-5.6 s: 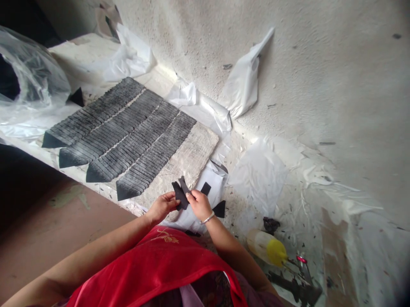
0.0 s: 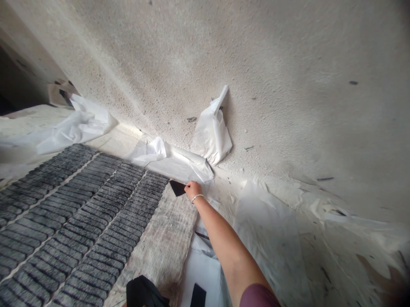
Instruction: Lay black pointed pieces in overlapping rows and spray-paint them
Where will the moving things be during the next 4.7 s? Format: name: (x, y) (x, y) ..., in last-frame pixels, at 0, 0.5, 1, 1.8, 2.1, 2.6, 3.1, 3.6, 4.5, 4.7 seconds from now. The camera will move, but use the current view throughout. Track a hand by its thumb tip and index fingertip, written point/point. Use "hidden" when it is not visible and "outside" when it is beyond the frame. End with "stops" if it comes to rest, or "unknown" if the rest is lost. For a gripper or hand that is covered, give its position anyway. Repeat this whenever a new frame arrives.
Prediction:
stack of black pointed pieces: hidden hidden (160, 241) (166, 219) (168, 212) (169, 212) (163, 242) (167, 248) stops
right hand: (187, 187)/(185, 188) (186, 187)/(183, 182) (167, 232)/(168, 233) (172, 220)/(178, 216) (177, 208)/(177, 209) (183, 206)/(180, 206) (181, 210)/(181, 211) (185, 189)/(183, 189) stops

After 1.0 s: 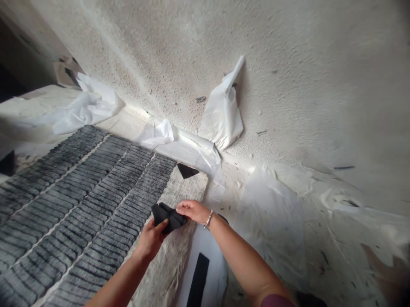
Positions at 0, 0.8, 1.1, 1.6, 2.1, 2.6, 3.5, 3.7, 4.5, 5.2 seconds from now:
stack of black pointed pieces: (168, 217) (174, 200) (176, 194) (178, 193) (171, 220) (174, 225) stops
black triangular piece: hidden hidden hidden hidden (180, 194) (183, 195) (183, 195) (183, 195) (181, 194) (185, 175)
left hand: (168, 222)/(167, 215) (175, 201)/(174, 196) (175, 195)/(173, 192) (175, 196)/(176, 192) (169, 217)/(170, 216) (171, 223)/(173, 221) stops
right hand: (175, 210)/(176, 211) (180, 200)/(185, 197) (184, 190)/(184, 191) (189, 189)/(187, 188) (188, 192)/(188, 193) (192, 173)/(190, 173) (193, 172)/(191, 173) (191, 172)/(191, 172) (188, 195)/(189, 190) (192, 177)/(191, 178)

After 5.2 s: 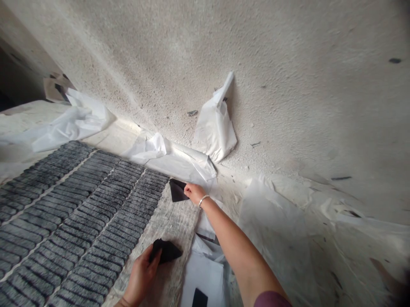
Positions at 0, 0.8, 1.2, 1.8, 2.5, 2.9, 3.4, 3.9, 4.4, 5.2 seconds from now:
stack of black pointed pieces: (166, 251) (165, 251) (159, 242) (157, 235) (164, 218) (163, 224) (164, 223) (175, 227) stops
left hand: (161, 251)/(162, 247) (161, 251)/(162, 248) (159, 245)/(159, 239) (156, 237)/(156, 230) (164, 221)/(164, 219) (159, 228)/(159, 226) (163, 222)/(163, 221) (172, 192)/(169, 186) (172, 192)/(168, 183) (170, 187)/(172, 185)
right hand: (185, 193)/(185, 194) (185, 189)/(184, 192) (184, 190)/(186, 184) (164, 231)/(170, 237) (172, 214)/(171, 205) (173, 222)/(171, 222) (171, 226)/(174, 232) (186, 195)/(187, 199) (186, 195)/(188, 197) (187, 195)/(187, 195)

